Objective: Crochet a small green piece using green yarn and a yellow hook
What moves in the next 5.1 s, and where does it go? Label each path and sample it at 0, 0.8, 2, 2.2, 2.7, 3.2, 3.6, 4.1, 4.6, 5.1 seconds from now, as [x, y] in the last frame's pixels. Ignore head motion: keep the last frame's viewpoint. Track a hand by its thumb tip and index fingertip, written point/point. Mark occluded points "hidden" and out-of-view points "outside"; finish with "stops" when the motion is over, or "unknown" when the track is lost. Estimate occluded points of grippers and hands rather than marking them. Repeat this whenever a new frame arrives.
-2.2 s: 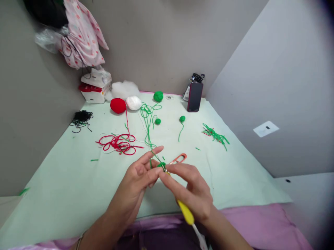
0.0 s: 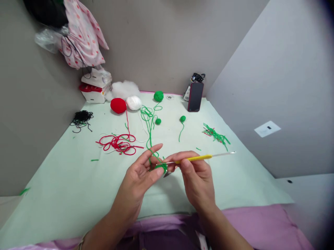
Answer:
yellow-handled crochet hook: [197, 158] [198, 159] [199, 164] [197, 161] [203, 156] [208, 196] [176, 210] [200, 172] [195, 165] [203, 160]
right hand: [182, 159]/[170, 161] [183, 159]/[173, 162] [184, 164]/[174, 164] [178, 162]/[170, 161] [185, 158]/[179, 161] [177, 181]/[166, 174] [166, 176]/[153, 176] [170, 166]/[162, 165] [175, 162]/[168, 164] [182, 160]/[173, 163]

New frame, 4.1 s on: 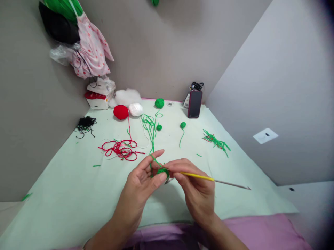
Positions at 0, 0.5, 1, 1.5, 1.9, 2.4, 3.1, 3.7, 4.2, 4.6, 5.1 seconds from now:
yellow-handled crochet hook: [200, 177] [196, 170] [202, 165] [204, 168] [187, 201] [197, 161] [205, 187] [207, 171] [195, 159] [195, 209] [198, 175]
right hand: [172, 172]/[164, 171] [177, 168]/[170, 169] [183, 165]/[175, 168] [183, 167]/[174, 168] [172, 178]/[163, 174] [183, 163]/[175, 165] [180, 177]/[169, 173] [183, 167]/[177, 165] [183, 160]/[176, 165] [172, 185]/[162, 179] [178, 171]/[170, 170]

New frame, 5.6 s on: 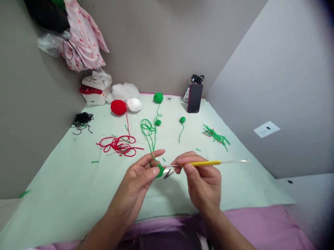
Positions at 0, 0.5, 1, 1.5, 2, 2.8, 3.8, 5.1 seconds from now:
yellow-handled crochet hook: [204, 163] [198, 156] [191, 194] [205, 164] [205, 194] [206, 187] [201, 165] [199, 169]
left hand: [163, 165]/[163, 152] [163, 169]/[161, 152] [168, 168]/[163, 150] [162, 165]/[157, 148] [159, 167]/[156, 150] [163, 168]/[161, 149] [164, 165]/[162, 152] [166, 170]/[163, 152]
right hand: [182, 164]/[175, 164] [183, 160]/[174, 164] [170, 175]/[160, 171] [186, 163]/[177, 165] [177, 178]/[167, 177] [179, 176]/[170, 172] [181, 165]/[173, 165] [178, 167]/[169, 168]

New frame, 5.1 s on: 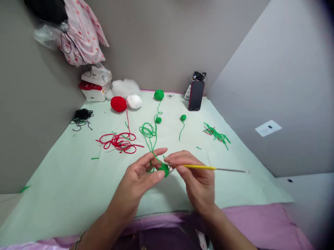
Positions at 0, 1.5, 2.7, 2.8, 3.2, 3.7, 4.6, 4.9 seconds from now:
yellow-handled crochet hook: [199, 167] [179, 207] [179, 204] [190, 193] [199, 161] [204, 182] [199, 154] [177, 201]
left hand: [166, 168]/[163, 149] [165, 168]/[157, 148] [166, 163]/[162, 147] [165, 162]/[165, 151] [166, 165]/[167, 152] [161, 167]/[159, 152] [162, 163]/[161, 149] [163, 162]/[158, 144]
right hand: [178, 165]/[169, 166] [168, 177]/[154, 173] [168, 176]/[157, 172] [173, 174]/[163, 170] [179, 160]/[172, 161] [179, 175]/[166, 171] [186, 156]/[176, 159] [168, 174]/[155, 173]

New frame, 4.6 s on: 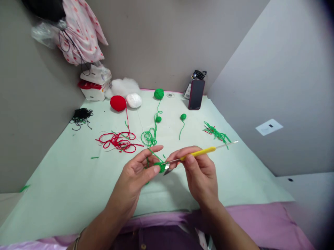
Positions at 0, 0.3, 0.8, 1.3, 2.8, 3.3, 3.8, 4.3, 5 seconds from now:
yellow-handled crochet hook: [200, 153] [177, 200] [200, 174] [196, 168] [181, 199] [199, 159] [207, 179] [202, 195] [206, 167]
left hand: [162, 162]/[161, 148] [163, 161]/[158, 143] [168, 161]/[163, 146] [169, 166]/[168, 152] [167, 163]/[163, 147] [165, 165]/[166, 151] [161, 166]/[160, 153] [162, 164]/[161, 157] [163, 163]/[160, 148]
right hand: [187, 155]/[176, 158] [168, 173]/[156, 172] [173, 168]/[162, 165] [175, 164]/[166, 164] [170, 173]/[156, 169] [180, 158]/[172, 160] [180, 174]/[168, 168] [175, 179]/[164, 173] [185, 165]/[174, 164]

